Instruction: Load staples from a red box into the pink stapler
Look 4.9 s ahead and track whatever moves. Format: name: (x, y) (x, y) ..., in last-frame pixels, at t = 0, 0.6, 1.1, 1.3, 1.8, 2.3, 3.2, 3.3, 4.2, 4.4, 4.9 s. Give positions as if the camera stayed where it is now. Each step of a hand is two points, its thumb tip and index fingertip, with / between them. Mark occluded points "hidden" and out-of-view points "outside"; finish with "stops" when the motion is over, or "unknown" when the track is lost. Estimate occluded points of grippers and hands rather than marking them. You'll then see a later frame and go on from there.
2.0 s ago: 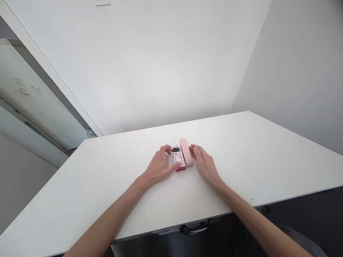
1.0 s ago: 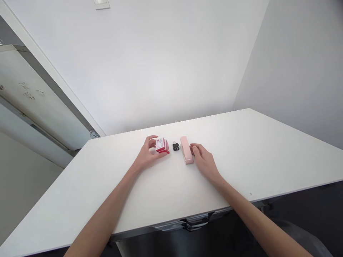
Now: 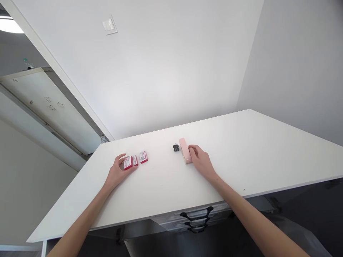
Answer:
pink stapler: (185, 151) (185, 151) (184, 150) (184, 150) (185, 148) (185, 148) (182, 157) (182, 157) (182, 158) stops
black binder clip: (176, 148) (176, 148) (176, 148) (176, 148) (158, 149) (145, 150) stops
left hand: (136, 165)/(126, 154) (138, 166)/(135, 154) (156, 159)/(156, 149) (175, 156)/(175, 143) (161, 152)/(160, 144) (144, 154)/(143, 146) (176, 161)/(175, 160) (178, 162)/(176, 161) (182, 168)/(179, 162) (181, 167)/(181, 165) (178, 164)/(180, 166)
right hand: (191, 150)/(187, 148) (191, 149)/(187, 148) (183, 153)/(184, 147) (184, 152)/(184, 146) (186, 151)/(186, 147) (186, 151)/(186, 147) (179, 160)/(181, 156) (180, 160)/(181, 157) (180, 156)/(178, 156) (180, 156)/(177, 157) (180, 158)/(176, 157)

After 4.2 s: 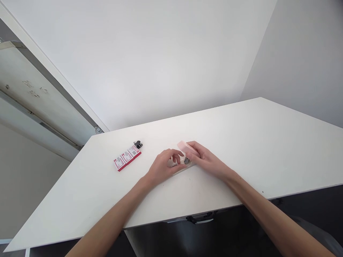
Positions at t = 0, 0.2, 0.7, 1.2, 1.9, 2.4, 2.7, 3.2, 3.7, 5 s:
pink stapler: (186, 154) (186, 156) (185, 157) (185, 159) (186, 159) (188, 158) (187, 159) (177, 151) (149, 136) (147, 134)
left hand: (186, 166)/(183, 159) (186, 165)/(186, 162) (182, 161)/(184, 163) (183, 163)/(185, 161) (176, 151)/(176, 154) (156, 145)/(157, 143) (155, 146)/(158, 144) (153, 143)/(156, 142) (151, 141)/(153, 141) (151, 137)/(154, 137)
right hand: (187, 152)/(182, 151) (186, 153)/(182, 153) (186, 156)/(180, 153) (185, 157)/(178, 153) (187, 154)/(181, 153) (186, 154)/(183, 153) (183, 160)/(182, 156) (180, 153)/(176, 142) (155, 144)/(155, 131) (158, 142)/(158, 140)

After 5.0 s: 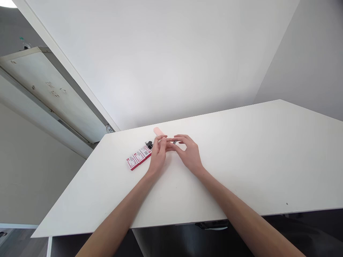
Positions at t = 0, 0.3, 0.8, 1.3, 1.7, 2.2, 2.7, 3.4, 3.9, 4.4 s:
red and white staple box: (146, 151) (150, 151) (156, 149) (163, 148) (168, 147) (171, 146) (170, 148) (168, 149) (164, 146) (170, 148)
left hand: (166, 138)/(168, 138) (155, 142)/(150, 135) (156, 145)/(145, 136) (172, 148)/(161, 137) (178, 151)/(165, 137) (177, 149)/(177, 135) (176, 149)/(174, 139) (177, 148)/(178, 144) (175, 145)/(176, 144) (166, 149)/(174, 141)
right hand: (173, 143)/(172, 141) (180, 136)/(180, 136) (180, 135)/(180, 137) (177, 137)/(173, 136) (179, 137)/(172, 139) (181, 135)/(173, 138) (184, 133)/(177, 138) (185, 133)/(177, 139) (185, 133)/(178, 138) (185, 132)/(180, 135)

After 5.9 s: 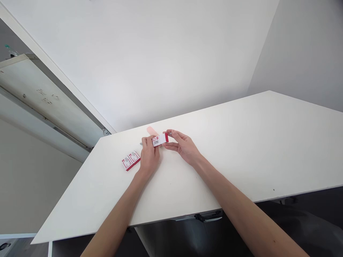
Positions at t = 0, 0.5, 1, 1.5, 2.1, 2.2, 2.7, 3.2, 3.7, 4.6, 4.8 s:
red and white staple box: (159, 140) (159, 139) (163, 145) (166, 145) (164, 147) (164, 147) (164, 147) (158, 145) (139, 144) (147, 156) (145, 156)
left hand: (156, 145)/(157, 138) (162, 142)/(160, 141) (168, 142)/(168, 145) (169, 145)/(168, 149) (169, 144)/(170, 147) (170, 145)/(170, 146) (171, 146)/(171, 146) (162, 138)/(164, 144) (141, 141)/(142, 146) (138, 147)/(139, 141) (139, 148)/(138, 140)
right hand: (172, 131)/(166, 132) (177, 126)/(171, 129) (165, 139)/(164, 137) (175, 130)/(170, 127) (169, 134)/(161, 137) (168, 135)/(161, 137) (168, 136)/(162, 137) (169, 135)/(163, 134) (169, 136)/(166, 138) (168, 138)/(166, 141) (168, 138)/(166, 141)

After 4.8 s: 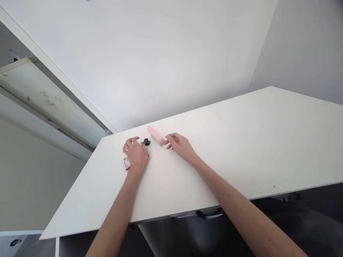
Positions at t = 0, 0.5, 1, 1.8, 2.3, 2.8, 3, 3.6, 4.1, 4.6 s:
pink stapler: (156, 135) (156, 135) (156, 135) (156, 135) (156, 135) (156, 135) (156, 135) (156, 135) (166, 138) (167, 139)
left hand: (139, 147)/(138, 139) (152, 146)/(157, 143) (167, 154)/(171, 157) (168, 155)/(171, 157) (168, 154)/(171, 157) (168, 155)/(171, 157) (168, 155)/(171, 157) (161, 146)/(152, 138) (167, 153)/(167, 143) (162, 145)/(161, 141)
right hand: (167, 137)/(165, 139) (167, 140)/(166, 142) (169, 141)/(167, 142) (170, 141)/(166, 143) (170, 142)/(166, 143) (170, 142)/(167, 143) (170, 142)/(166, 143) (170, 141)/(167, 142) (173, 140)/(171, 131) (170, 144)/(167, 134)

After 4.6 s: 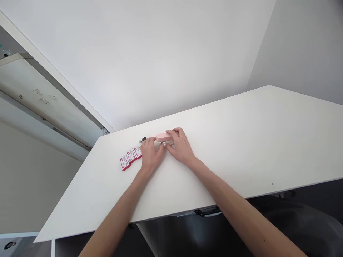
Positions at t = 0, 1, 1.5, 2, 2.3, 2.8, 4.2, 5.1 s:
pink stapler: (166, 138) (166, 139) (169, 138) (176, 140) (179, 140) (180, 142) (185, 138) (185, 137)
red and white staple box: (138, 152) (138, 152) (138, 152) (138, 152) (138, 152) (138, 152) hidden (143, 141)
left hand: (160, 145)/(160, 140) (166, 143)/(167, 148) (170, 146)/(171, 144) (173, 148)/(171, 145) (174, 151)/(172, 145) (172, 147)/(168, 142) (149, 147)/(145, 136) (146, 139)/(145, 132)
right hand: (169, 144)/(165, 133) (167, 139)/(168, 133) (170, 130)/(169, 130) (185, 122)/(182, 129) (192, 125)/(193, 125) (196, 128)/(198, 122) (173, 141)/(170, 147) (171, 143)/(168, 148)

